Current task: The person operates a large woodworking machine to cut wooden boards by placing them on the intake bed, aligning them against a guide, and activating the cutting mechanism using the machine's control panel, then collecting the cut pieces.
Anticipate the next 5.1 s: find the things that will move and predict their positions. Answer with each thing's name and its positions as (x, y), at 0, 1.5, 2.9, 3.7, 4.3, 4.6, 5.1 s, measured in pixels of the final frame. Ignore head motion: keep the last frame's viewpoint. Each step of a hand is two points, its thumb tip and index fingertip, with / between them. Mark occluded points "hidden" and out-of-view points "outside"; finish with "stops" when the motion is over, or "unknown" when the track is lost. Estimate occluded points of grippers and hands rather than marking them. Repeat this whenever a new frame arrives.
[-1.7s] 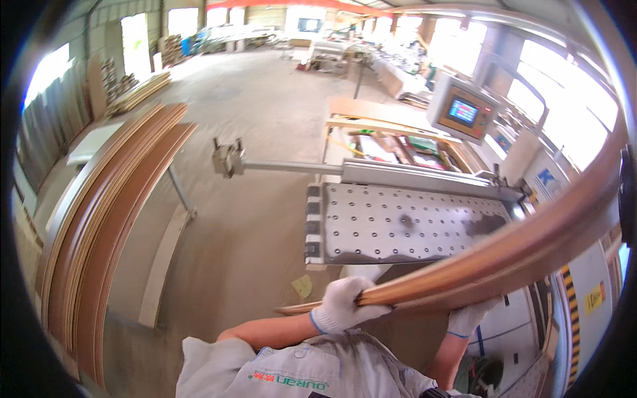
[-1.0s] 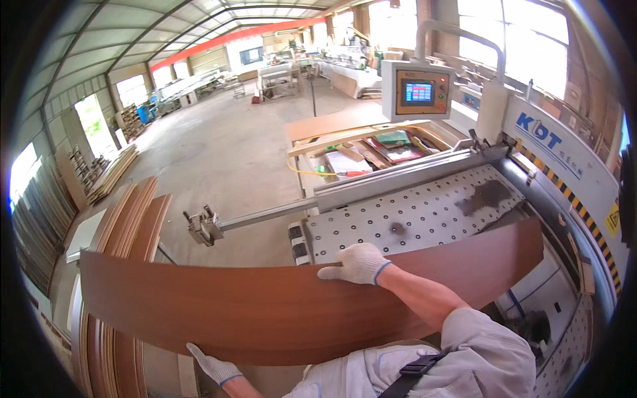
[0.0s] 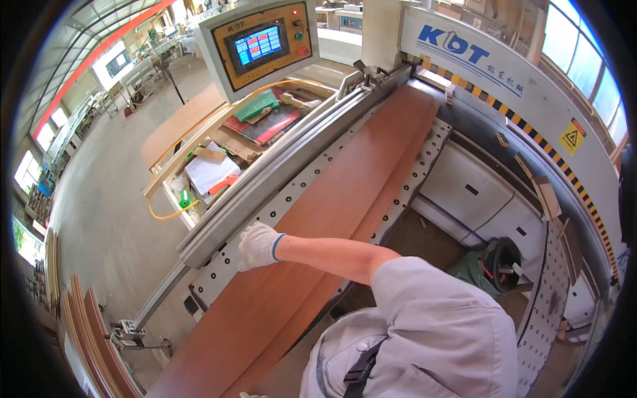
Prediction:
long reddish-brown boards: (304, 249) (404, 120) (425, 107) stops
small reddish-brown wood offcut: hidden (452, 93) (481, 142) (499, 149) (512, 253) hidden hidden
small dark brown wood offcut: (503, 140) (503, 140) (510, 140) (519, 243) hidden hidden hidden
pale square panel with brown edge: hidden hidden (477, 119) (477, 119) (477, 119) (477, 119) (493, 137)
left hand: outside (439, 96)/(431, 91) (483, 156)/(483, 143) (498, 153)/(496, 146) (506, 162)/(506, 160) (481, 123)/(478, 113) (479, 147)/(474, 134)
right hand: (243, 275)/(252, 256) (486, 173)/(492, 172) (505, 145)/(509, 135) (515, 238)/(521, 242) (503, 250)/(511, 257) (467, 273)/(471, 276) (493, 210)/(490, 211)

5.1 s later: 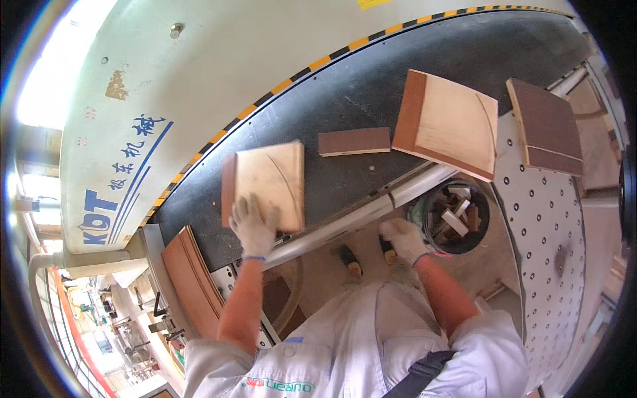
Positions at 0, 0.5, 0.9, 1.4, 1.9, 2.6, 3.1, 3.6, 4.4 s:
long reddish-brown boards: (197, 289) (197, 289) (197, 289) (197, 289) outside outside outside outside outside
pale square panel with brown edge: (264, 187) (357, 205) (475, 107) (417, 102) stops
left hand: (275, 209)/(250, 196) (309, 282)/(283, 264) (323, 322)/(303, 314) outside outside outside outside outside outside
right hand: (385, 231)/(384, 227) (407, 234)/(402, 222) (516, 139)/(521, 130) (298, 382)/(285, 369) outside outside (284, 373)/(277, 359) (267, 370)/(260, 354) (265, 373)/(258, 358)

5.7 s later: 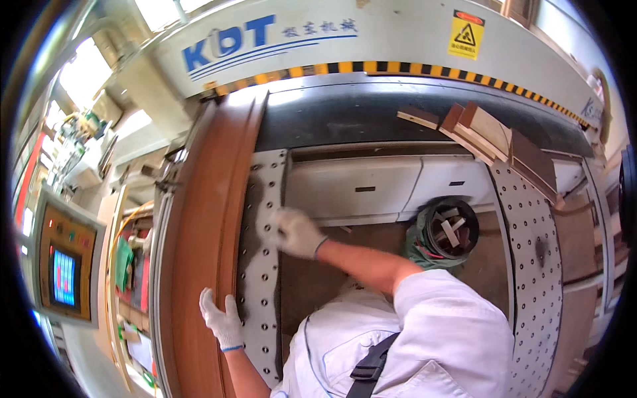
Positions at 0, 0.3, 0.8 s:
long reddish-brown boards: (204, 259) (212, 219) (213, 214)
narrow dark brown wood strip: (418, 117) (418, 115) (284, 87)
left hand: (226, 301)/(207, 293) (227, 257)/(206, 247) (228, 250)/(210, 244)
right hand: (278, 235)/(276, 217) (437, 130)/(442, 114) (291, 116)/(296, 109)

